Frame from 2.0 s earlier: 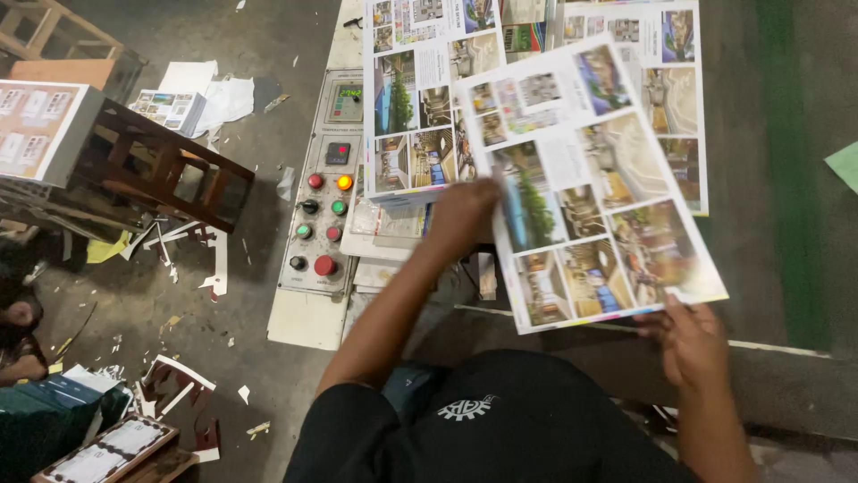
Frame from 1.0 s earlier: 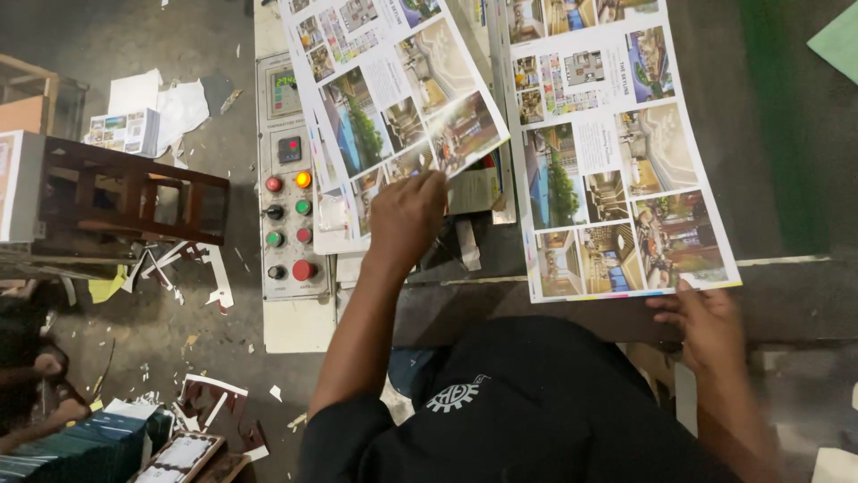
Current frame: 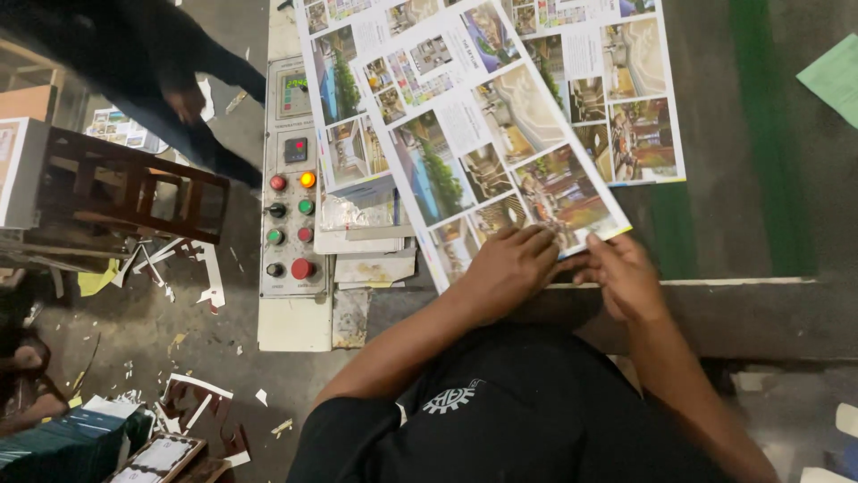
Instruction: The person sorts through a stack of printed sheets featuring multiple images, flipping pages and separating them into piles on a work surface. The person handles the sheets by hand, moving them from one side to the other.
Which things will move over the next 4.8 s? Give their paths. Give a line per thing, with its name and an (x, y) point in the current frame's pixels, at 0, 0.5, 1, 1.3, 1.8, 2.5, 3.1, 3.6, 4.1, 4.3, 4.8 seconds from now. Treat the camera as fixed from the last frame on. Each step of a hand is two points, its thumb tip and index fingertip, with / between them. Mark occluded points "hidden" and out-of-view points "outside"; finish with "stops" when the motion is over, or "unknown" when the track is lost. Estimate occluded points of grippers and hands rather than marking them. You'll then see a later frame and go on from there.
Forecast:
printed photo sheet: (489, 141) (605, 161) (637, 167) (629, 154) (615, 82) (615, 82) (615, 82) hidden hidden hidden hidden
printed photo sheet: (346, 74) (397, 62) (386, 54) (411, 81) (393, 53) (549, 131) (634, 170) (622, 153) (621, 88) stops
printed photo sheet: hidden hidden hidden hidden (433, 121) (433, 121) (400, 76) (423, 95) (472, 125) (511, 129) (628, 160)
printed photo sheet: hidden hidden hidden hidden hidden hidden hidden hidden (349, 80) (349, 80) (398, 69)
left hand: (553, 266)/(548, 248) (431, 165)/(412, 133) (398, 125)/(399, 128) (437, 172)/(434, 176) (394, 141)/(396, 135) (480, 202)/(480, 190) (424, 168)/(424, 163) (445, 193)/(447, 184) (508, 239)/(510, 222) (556, 261)/(556, 236) (427, 169)/(409, 155)
right hand: (592, 240)/(580, 236) (698, 275)/(690, 272) (707, 301)/(700, 297) (684, 290)/(676, 295) (664, 268)/(658, 255) (623, 238)/(615, 235) (696, 297)/(693, 288) (668, 271)/(663, 266) (608, 262)/(603, 247) (594, 233)/(581, 229) (706, 270)/(700, 258)

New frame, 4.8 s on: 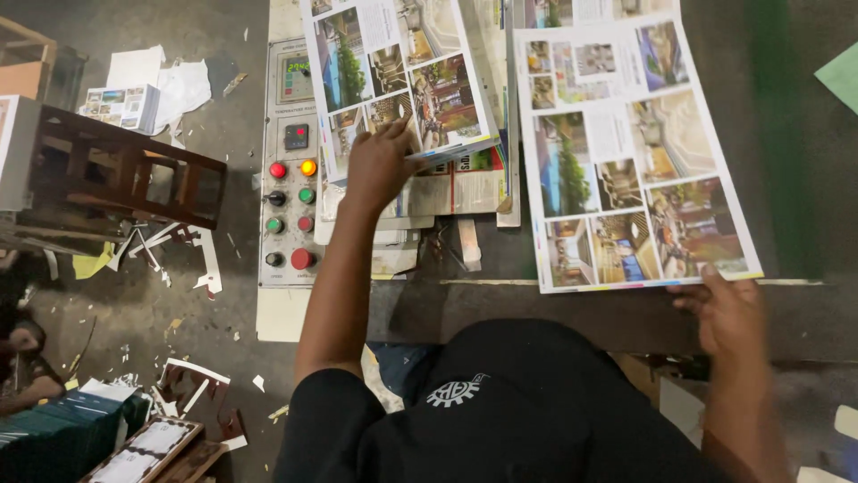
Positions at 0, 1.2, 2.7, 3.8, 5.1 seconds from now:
printed photo sheet: (630, 154) (617, 121) outside hidden hidden
printed photo sheet: (395, 60) (421, 94) (624, 162) outside outside
printed photo sheet: hidden hidden (351, 47) (363, 13) hidden
printed photo sheet: hidden hidden hidden (443, 88) (356, 12)
left hand: (426, 163)/(408, 148) (450, 196)/(446, 189) (420, 129)/(407, 130) (395, 90)/(396, 87) (399, 117)/(388, 116)
right hand: (706, 267)/(701, 254) (681, 245)/(675, 245) (701, 268)/(703, 253) (620, 239)/(613, 225) unknown

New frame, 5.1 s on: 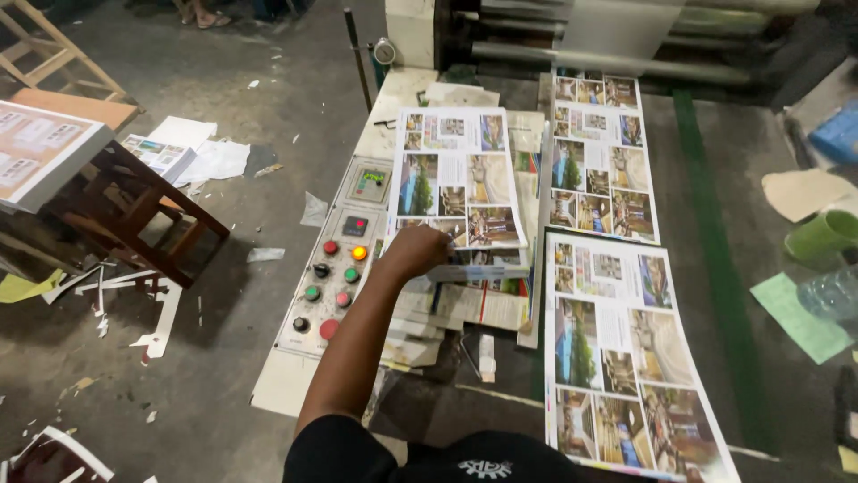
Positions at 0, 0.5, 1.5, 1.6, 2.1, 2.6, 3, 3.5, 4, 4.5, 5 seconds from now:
printed photo sheet: (456, 181) (461, 205) (588, 220) (589, 252) (665, 326) (679, 338) (662, 292) (683, 245) (683, 245) hidden hidden
printed photo sheet: hidden hidden (525, 200) (525, 200) (526, 222) (528, 233) (528, 240) (590, 292) (650, 358) (645, 361) (631, 312)
printed photo sheet: hidden hidden hidden hidden hidden hidden hidden (465, 218) (483, 221) (496, 220) (494, 210)
left hand: (447, 258)/(438, 254) (447, 287)/(442, 287) (533, 329)/(543, 313) (560, 364)/(569, 346) (496, 323)/(491, 294) (488, 307)/(488, 306) (498, 326)/(498, 319) (562, 384)/(561, 372) (486, 313)/(476, 280) (480, 295)/(470, 280) (483, 266)/(480, 269)

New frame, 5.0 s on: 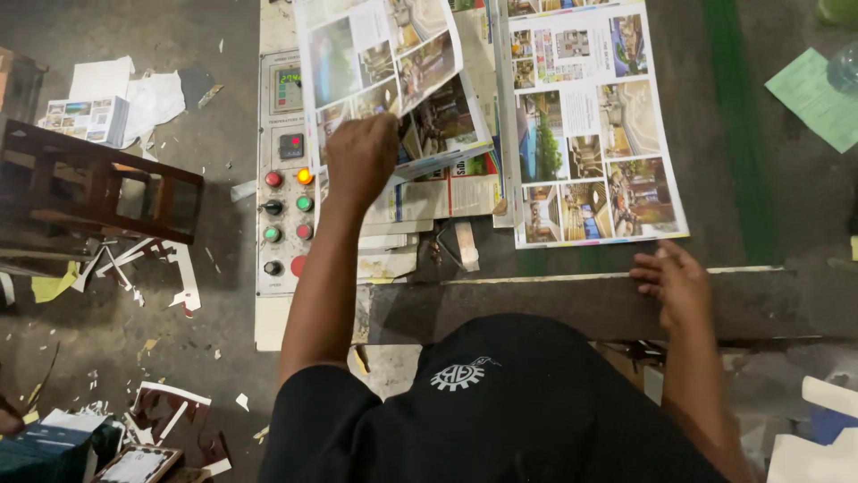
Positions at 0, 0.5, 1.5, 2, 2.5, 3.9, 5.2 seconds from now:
printed photo sheet: (590, 127) (609, 83) (609, 83) hidden hidden hidden hidden
printed photo sheet: (375, 54) (493, 128) (614, 188) (606, 154) (586, 97) (586, 97) hidden
printed photo sheet: (436, 121) (436, 121) (393, 59) (408, 90) (409, 88) (609, 175) (589, 29)
printed photo sheet: hidden hidden hidden hidden hidden (383, 58) (550, 159)
left hand: (397, 130)/(396, 134) (535, 243)/(530, 232) (408, 132)/(406, 139) (434, 186)/(438, 179) (448, 192)/(450, 184) (391, 134)/(395, 137) (438, 172)/(427, 155)
right hand: (659, 252)/(657, 244) (569, 229)/(560, 227) (672, 300)/(668, 300) (649, 263)/(644, 264) (632, 215)/(625, 212) (667, 295)/(663, 288) (636, 258)/(631, 255)

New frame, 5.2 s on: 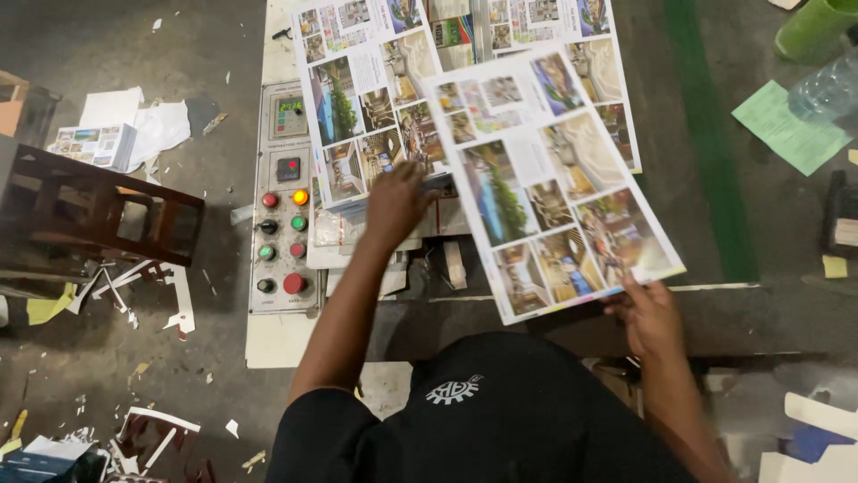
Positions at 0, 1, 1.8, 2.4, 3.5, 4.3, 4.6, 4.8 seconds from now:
printed photo sheet: (543, 181) (589, 192) (591, 116) (591, 116) hidden hidden hidden hidden
printed photo sheet: (369, 94) (399, 120) (489, 169) (590, 198) (584, 168) (571, 74) stops
printed photo sheet: hidden hidden (350, 109) (392, 94) (420, 131) (562, 179) (609, 198) (613, 208)
left hand: (435, 194)/(425, 177) (430, 205)/(426, 209) (537, 286)/(535, 276) (420, 184)/(407, 167) (459, 223)/(457, 220) (436, 187)/(431, 178) (412, 183)/(400, 177) (405, 165)/(400, 165)
right hand: (629, 276)/(624, 274) (643, 301)/(640, 297) (572, 267)/(564, 261) (662, 299)/(659, 293) (647, 275)/(645, 275) (648, 287)/(645, 282) (679, 307)/(678, 303) (682, 318)/(681, 311)

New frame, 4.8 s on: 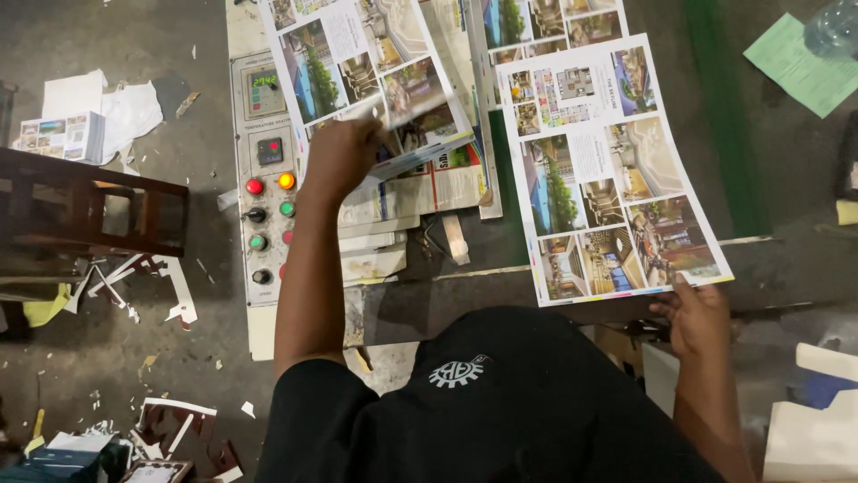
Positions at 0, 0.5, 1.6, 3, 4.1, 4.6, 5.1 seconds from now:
printed photo sheet: (606, 168) (596, 166) (590, 54) (590, 54) hidden hidden hidden
printed photo sheet: (362, 60) (393, 89) (505, 127) (582, 137) (558, 16) stops
printed photo sheet: hidden hidden (329, 84) (388, 88) (576, 156) (599, 169) (584, 142)
printed photo sheet: hidden hidden hidden hidden (370, 65) (353, 54) (391, 90)
left hand: (384, 139)/(378, 139) (427, 181)/(424, 182) (518, 237)/(516, 230) (435, 178)/(431, 182) (406, 162)/(386, 141) (369, 129)/(368, 135) (428, 185)/(425, 189)
right hand: (679, 275)/(678, 267) (657, 274)/(654, 268) (582, 230)/(577, 226) (626, 239)/(623, 236) (646, 256)/(644, 256) (661, 280)/(655, 279) (634, 249)/(631, 242)

